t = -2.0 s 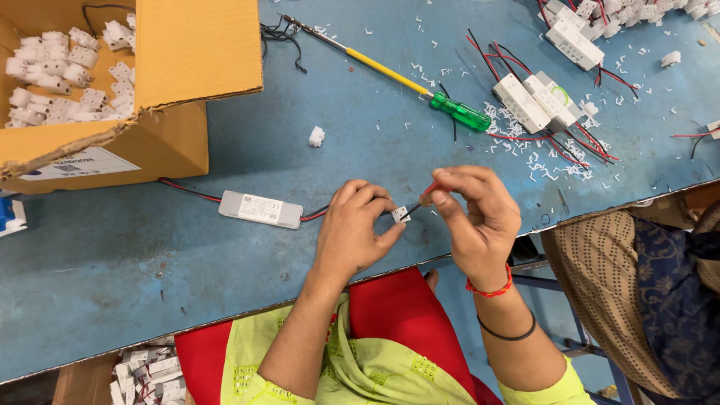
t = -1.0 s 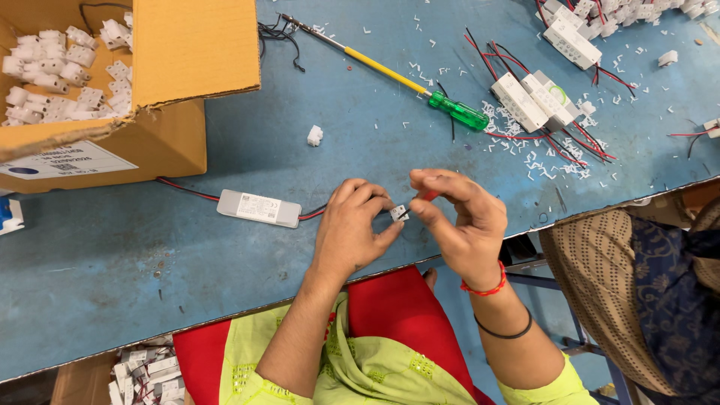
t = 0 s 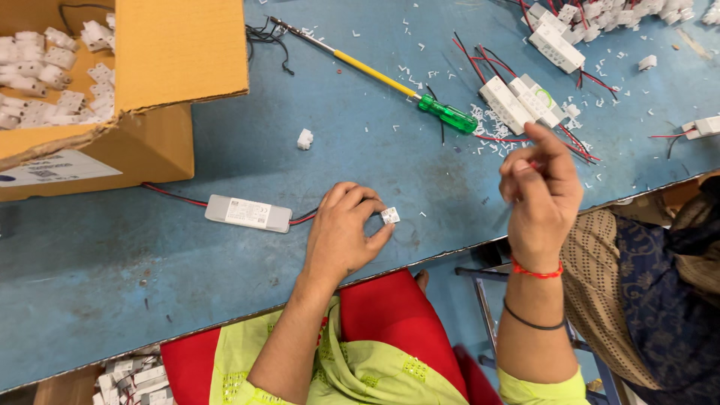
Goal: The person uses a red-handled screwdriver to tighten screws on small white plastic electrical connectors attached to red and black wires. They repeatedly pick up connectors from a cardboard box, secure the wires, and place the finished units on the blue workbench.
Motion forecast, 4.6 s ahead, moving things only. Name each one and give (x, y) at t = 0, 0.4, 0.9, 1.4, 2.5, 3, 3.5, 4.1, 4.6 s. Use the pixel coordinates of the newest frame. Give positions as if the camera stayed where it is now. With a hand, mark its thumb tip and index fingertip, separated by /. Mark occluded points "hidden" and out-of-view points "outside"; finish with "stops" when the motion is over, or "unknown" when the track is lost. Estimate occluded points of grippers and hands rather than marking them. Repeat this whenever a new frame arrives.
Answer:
red-handled screwdriver: (536, 165) (494, 191) (453, 215) (432, 224) (436, 217) (435, 217) (436, 216) (456, 202) (466, 202)
grey-white LED driver with red and black wires: (249, 214) (249, 214) (249, 214) (245, 216) (279, 219) (284, 217) (289, 214) stops
left hand: (389, 225)/(382, 212) (390, 224)/(385, 206) (322, 240)/(315, 221) (320, 221)/(313, 216) (366, 226)/(362, 224) (371, 223)/(364, 224) stops
right hand: (519, 161)/(527, 125) (447, 231)/(434, 226) (421, 217)/(425, 194) (398, 232)/(398, 210) (404, 228)/(401, 209) (405, 228)/(400, 208) (404, 226)/(401, 208) (453, 195)/(437, 167) (466, 215)/(476, 177)

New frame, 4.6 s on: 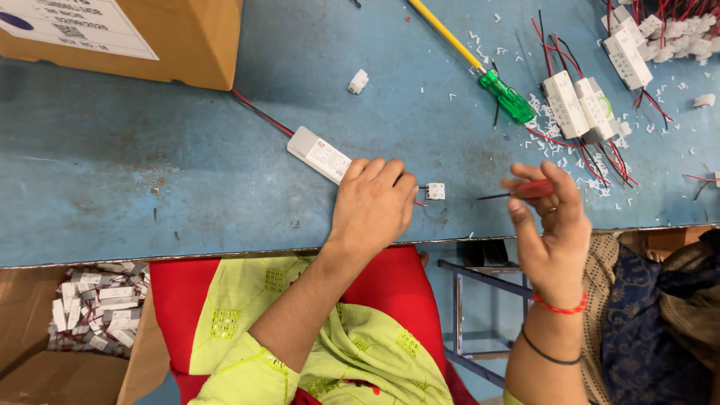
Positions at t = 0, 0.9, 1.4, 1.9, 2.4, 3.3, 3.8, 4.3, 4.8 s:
red-handled screwdriver: (521, 192) (498, 175) (493, 175) (484, 166) (481, 166) (485, 160) (481, 166) (479, 163) (481, 172)
left hand: (414, 190)/(407, 190) (408, 195)/(409, 191) (408, 193)/(410, 190) (412, 190)/(410, 189) (433, 202)/(435, 149) (434, 200)/(439, 148) (435, 203)/(438, 151) stops
right hand: (514, 206)/(542, 169) (501, 181)/(533, 151) (494, 181)/(525, 147) (488, 167)/(509, 131) (483, 168)/(500, 136) (484, 160)/(512, 122) (497, 168)/(507, 132) (479, 155)/(491, 123) (464, 169)/(489, 139)

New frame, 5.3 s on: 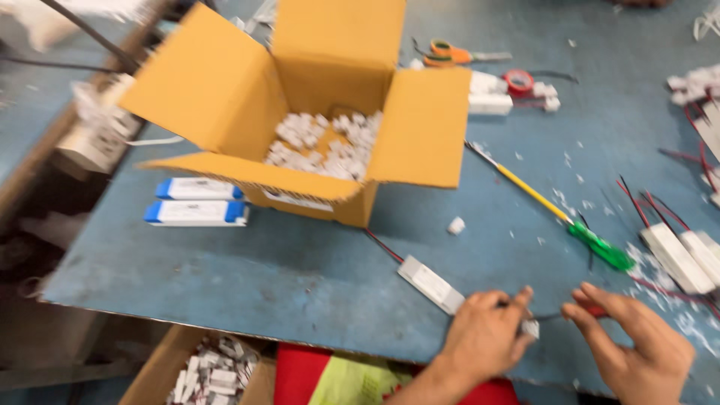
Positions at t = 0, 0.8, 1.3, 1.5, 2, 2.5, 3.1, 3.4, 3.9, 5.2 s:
red-handled screwdriver: (582, 311) (579, 304) (590, 305) (576, 305) (577, 303) (577, 307) (559, 302) (565, 295) (589, 307) (565, 329)
left hand: (532, 337)/(529, 290) (530, 340)/(531, 300) (536, 346)/(532, 300) (538, 343)/(535, 294) (532, 330)/(532, 283) (535, 332)/(536, 287) (533, 329)/(533, 286) (532, 329)/(533, 289) (534, 331)/(536, 290) (512, 326)/(514, 313)
right hand: (568, 308)/(588, 277) (562, 294)/(572, 278) (577, 302)/(589, 276) (594, 323)/(596, 291) (579, 307)/(591, 278) (584, 307)/(587, 280) (573, 311)/(565, 285) (573, 302)/(580, 276) (574, 296)/(603, 286) (535, 334)/(531, 310)

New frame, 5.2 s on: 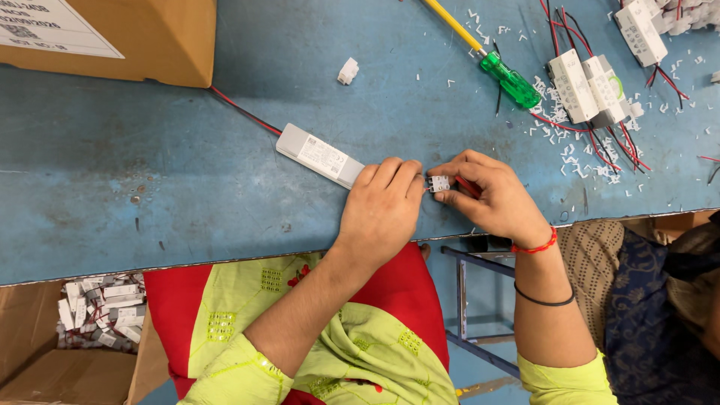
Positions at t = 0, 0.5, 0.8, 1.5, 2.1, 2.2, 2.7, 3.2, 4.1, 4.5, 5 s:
red-handled screwdriver: (467, 187) (468, 186) (468, 187) (471, 186) (544, 169) (549, 167) (528, 180) (497, 184) (483, 181) (486, 179) (494, 177)
left hand: (415, 196)/(417, 181) (415, 195)/(417, 182) (421, 196)/(425, 174) (430, 192)/(435, 136) (432, 192)/(435, 140) (430, 194)/(433, 143) (430, 194)/(433, 145) (428, 195)/(434, 147) (431, 199)/(436, 149) (432, 199)/(438, 150) (434, 200)/(443, 151)
right hand: (438, 197)/(433, 174) (436, 198)/(434, 173) (437, 198)/(435, 173) (442, 200)/(443, 174) (544, 160)/(546, 141) (560, 158)/(578, 146) (529, 186)/(567, 155) (495, 192)/(527, 156) (485, 188)/(501, 151) (487, 188)/(504, 151) (493, 184)/(513, 147)

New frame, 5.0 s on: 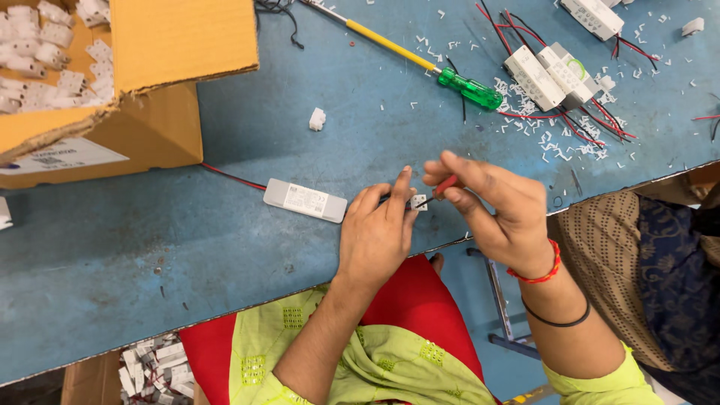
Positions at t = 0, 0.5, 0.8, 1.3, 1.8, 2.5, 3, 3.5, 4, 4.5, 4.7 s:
red-handled screwdriver: (443, 187) (452, 190) (449, 186) (440, 189) (444, 193) (453, 190) (452, 193) (456, 194) (451, 195) (448, 196) (448, 190)
right hand: (447, 192)/(449, 158) (446, 196)/(451, 157) (454, 193)/(451, 155) (442, 194)/(447, 168) (437, 200)/(443, 170) (452, 202)/(461, 156) (450, 202)/(458, 161) (453, 206)/(459, 156) (450, 203)/(453, 165) (447, 206)/(443, 164) (441, 193)/(444, 161)

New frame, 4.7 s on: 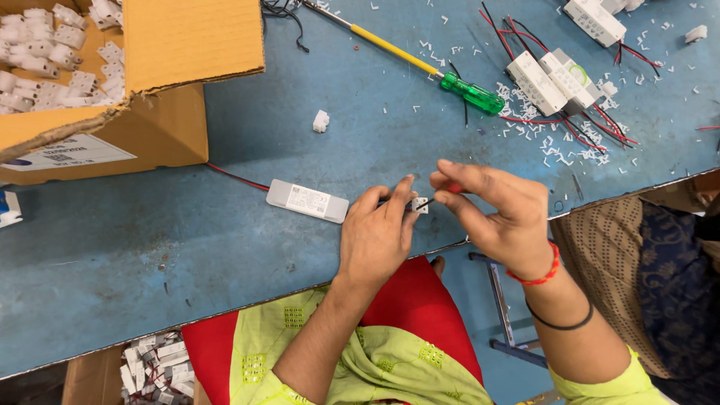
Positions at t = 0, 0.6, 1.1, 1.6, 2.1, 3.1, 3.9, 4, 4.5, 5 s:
red-handled screwdriver: (448, 191) (439, 209) hidden hidden hidden hidden (455, 212) (445, 213) (449, 207) (452, 201)
small white terminal connector: (420, 205) (423, 211) (423, 210) (423, 210) (422, 213) (421, 219) (438, 211) (436, 213) (432, 211) (428, 210)
grey-white LED driver with red and black wires: (307, 201) (312, 201) (310, 207) (322, 209) (320, 209) (316, 212) (321, 206) stops
left hand: (414, 215)/(410, 178) (424, 221)/(420, 200) (413, 223)/(411, 209) (415, 220)/(413, 216) (413, 221)/(416, 216) (416, 230)/(416, 202) (439, 221)/(435, 209) (436, 223)/(433, 213) (421, 223)/(420, 208) (430, 217)/(418, 209)
right hand: (441, 194)/(443, 162) (448, 204)/(443, 199) (437, 226)/(414, 221) (465, 148)/(453, 163) (456, 126)/(454, 156) (463, 160)/(468, 161) (499, 161)/(470, 179) (460, 168)/(439, 188) (430, 197)/(441, 228) (523, 148)/(494, 178)

